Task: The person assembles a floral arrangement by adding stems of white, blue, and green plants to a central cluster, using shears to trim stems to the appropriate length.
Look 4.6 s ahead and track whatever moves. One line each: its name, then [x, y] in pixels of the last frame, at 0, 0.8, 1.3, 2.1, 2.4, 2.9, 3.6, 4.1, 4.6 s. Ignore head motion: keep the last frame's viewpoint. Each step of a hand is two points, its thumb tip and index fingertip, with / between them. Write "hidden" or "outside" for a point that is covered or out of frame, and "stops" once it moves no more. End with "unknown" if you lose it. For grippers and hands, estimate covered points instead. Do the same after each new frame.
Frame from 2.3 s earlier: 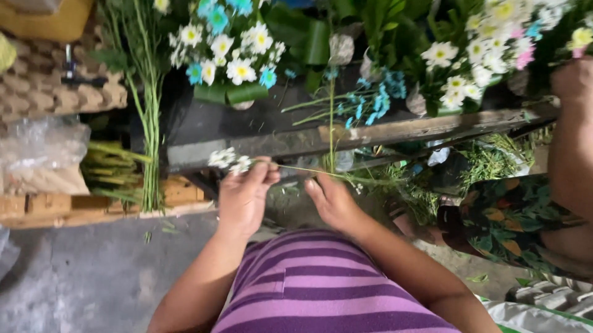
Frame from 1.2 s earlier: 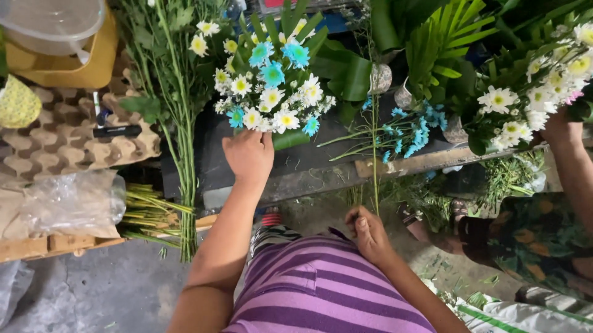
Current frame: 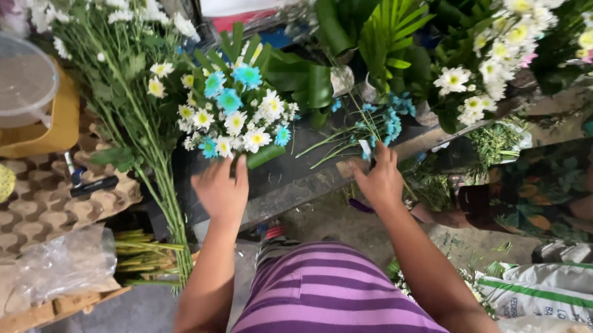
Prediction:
black-handled knife with purple ribbon: hidden [370, 186] [367, 175] [359, 91] [308, 171] [305, 199] [307, 185] [284, 189] [204, 196]
long branching stem of small white asters: [357, 104] [352, 75] [351, 95] [314, 90] [309, 101] stops
small white aster sprig: hidden hidden hidden [227, 183] [206, 196] [223, 217] [267, 223] [311, 213] [317, 68]
left hand: [244, 158]/[236, 165] [318, 149]/[318, 139] [350, 141]/[343, 141] [301, 191]/[304, 187] [269, 179]/[273, 173] [280, 202]/[283, 201] [314, 229]/[306, 233] [276, 221]/[271, 221] [239, 223]/[234, 211]
right hand: [352, 164]/[378, 144] [360, 183]/[361, 182] [354, 167]/[357, 154] [352, 80]/[357, 71] [305, 188]/[303, 165] [312, 210]/[305, 209] [337, 205]/[310, 198] [291, 215]/[291, 213] [308, 91]/[306, 89]

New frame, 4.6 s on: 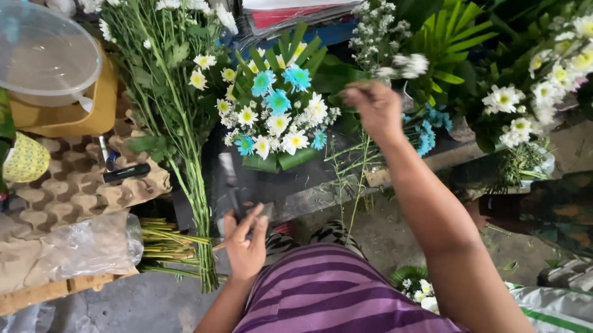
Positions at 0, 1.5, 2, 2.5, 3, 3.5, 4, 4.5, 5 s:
black-handled knife with purple ribbon: [233, 190] [224, 200] [385, 144] [409, 130] [405, 176] [394, 162] [395, 68] [340, 185] [377, 235]
long branching stem of small white asters: [370, 102] [370, 102] [388, 89] [395, 80] [374, 78] [370, 91] [360, 68] [363, 79] [363, 79]
small white aster sprig: [389, 72] [342, 94] [342, 94] [342, 94] hidden hidden hidden hidden hidden
small white aster sprig: hidden hidden hidden hidden hidden [338, 158] [295, 195] [255, 180] [114, 154]
left hand: [265, 221]/[261, 207] [257, 222]/[253, 207] [348, 224]/[347, 210] [345, 221]/[349, 208] [384, 162]/[357, 138] [375, 179]/[378, 172] [342, 201]/[340, 197] [296, 186]/[300, 179] [173, 146]/[179, 144]
right hand: [350, 92]/[348, 89] [341, 135]/[336, 130] [380, 152]/[378, 147] [392, 133]/[393, 129] [379, 181]/[382, 173] [372, 165]/[377, 169] [379, 72]/[394, 61] [353, 192]/[330, 190] [396, 224]/[373, 226]

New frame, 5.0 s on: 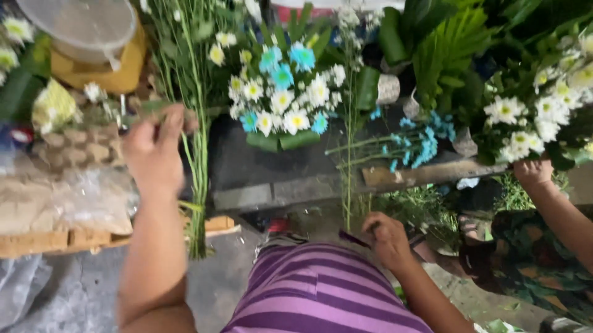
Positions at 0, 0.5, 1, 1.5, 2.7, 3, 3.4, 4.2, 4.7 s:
black-handled knife with purple ribbon: [365, 238] [363, 230] [357, 225] hidden hidden hidden hidden hidden hidden
small white aster sprig: [125, 109] [268, 70] hidden hidden hidden hidden hidden hidden hidden
left hand: [180, 113]/[186, 113] [279, 97]/[273, 105] [273, 101]/[282, 105] [264, 107]/[270, 106] [277, 97]/[277, 98] [274, 85]/[277, 80] [287, 89]/[293, 74] [298, 102]/[307, 98] [260, 100]/[263, 90]
right hand: [386, 228]/[363, 229] [375, 225]/[357, 232] [369, 219]/[351, 223] [372, 215]/[358, 218] [378, 217]/[361, 217] [382, 214]/[368, 220] [382, 213]/[368, 221] [372, 211]/[361, 213] [380, 218]/[362, 221]

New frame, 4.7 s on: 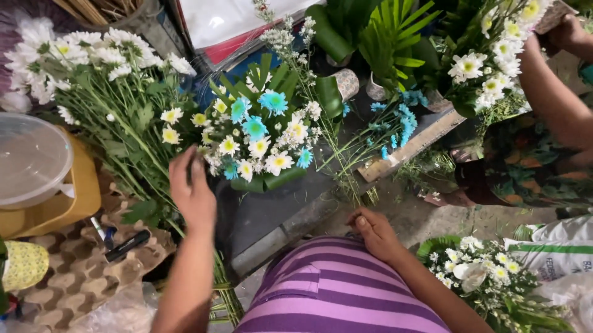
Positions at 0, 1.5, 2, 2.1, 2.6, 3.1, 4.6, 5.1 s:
black-handled knife with purple ribbon: hidden [352, 172] [358, 178] [356, 175] [372, 191] [430, 216] [303, 195] [305, 244]
long branching stem of small white asters: [310, 93] [314, 87] [311, 85] [311, 86] [311, 87] [305, 91] [260, 125] [260, 125]
small white aster sprig: hidden hidden hidden hidden [383, 146] [447, 187] [204, 212] [142, 256]
left hand: [197, 161]/[195, 149] [320, 179]/[319, 167] [329, 150]/[336, 148] [327, 153]/[337, 152] [330, 147]/[342, 151] [316, 113]/[326, 109] [223, 217]/[226, 214] [180, 246]/[182, 251]
right hand: [360, 214]/[346, 222] [340, 158]/[341, 154] [348, 154]/[344, 148] [346, 152]/[342, 148] [363, 170]/[364, 175] [440, 190]/[441, 195] [298, 203]/[298, 186] [304, 244]/[299, 245]

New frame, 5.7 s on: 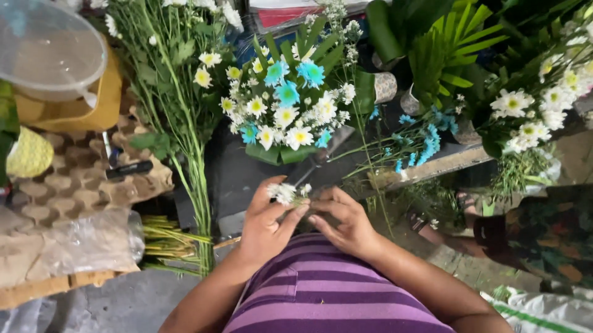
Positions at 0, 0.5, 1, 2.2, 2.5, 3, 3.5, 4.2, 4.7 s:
black-handled knife with purple ribbon: [313, 165] [248, 163] [246, 163] [254, 157] [314, 190] [368, 140] [398, 176] [430, 193] [392, 196]
long branching stem of small white asters: [353, 97] [353, 97] [353, 97] [353, 97] [353, 97] [357, 102] [381, 66] [287, 70] [252, 97]
small white aster sprig: [291, 195] [420, 159] [346, 114] [345, 133] hidden hidden hidden hidden hidden
small bunch of white aster sprigs: hidden hidden hidden hidden hidden hidden hidden [444, 160] [368, 157]
left hand: [303, 206]/[304, 201] [265, 197]/[266, 182] [263, 199]/[263, 184] [266, 197]/[270, 184] [302, 222]/[308, 216] [351, 332]/[384, 317] [359, 151]/[361, 132] [336, 145]/[337, 140] [326, 164]/[326, 159]
right hand: [310, 218]/[308, 205] [334, 137]/[335, 127] [307, 129]/[311, 133] [318, 142]/[313, 148] [313, 214]/[303, 179] [358, 151]/[372, 140] [375, 177]/[380, 176] [434, 170]/[421, 180] [370, 195]/[371, 199]

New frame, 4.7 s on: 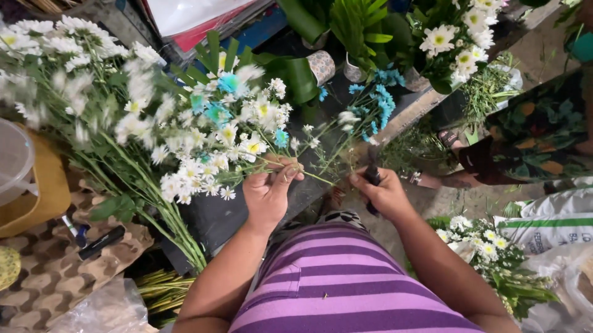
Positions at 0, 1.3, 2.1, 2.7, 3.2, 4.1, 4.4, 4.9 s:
black-handled knife with purple ribbon: [372, 171] [366, 197] [379, 183] [438, 192] [422, 176] [366, 190] [367, 201] [334, 180]
long branching stem of small white asters: [190, 139] [229, 143] [204, 141] [174, 135] [302, 68] [319, 92] stops
small bunch of white aster sprigs: [335, 143] hidden [370, 143] [418, 175] [379, 152] [324, 201] [306, 196] [270, 189]
left hand: [294, 169]/[292, 165] [303, 177]/[304, 171] [287, 187]/[285, 180] [276, 166]/[271, 161] [310, 78]/[291, 71] [354, 213]/[349, 212] [328, 205]/[327, 208] [289, 188]/[291, 185]
right hand: [351, 179]/[353, 182] [347, 206]/[346, 200] [362, 178]/[365, 184] [428, 178]/[427, 182] [397, 177]/[397, 176] [351, 206]/[353, 206] [349, 211]/[352, 210] [332, 181]/[324, 180]

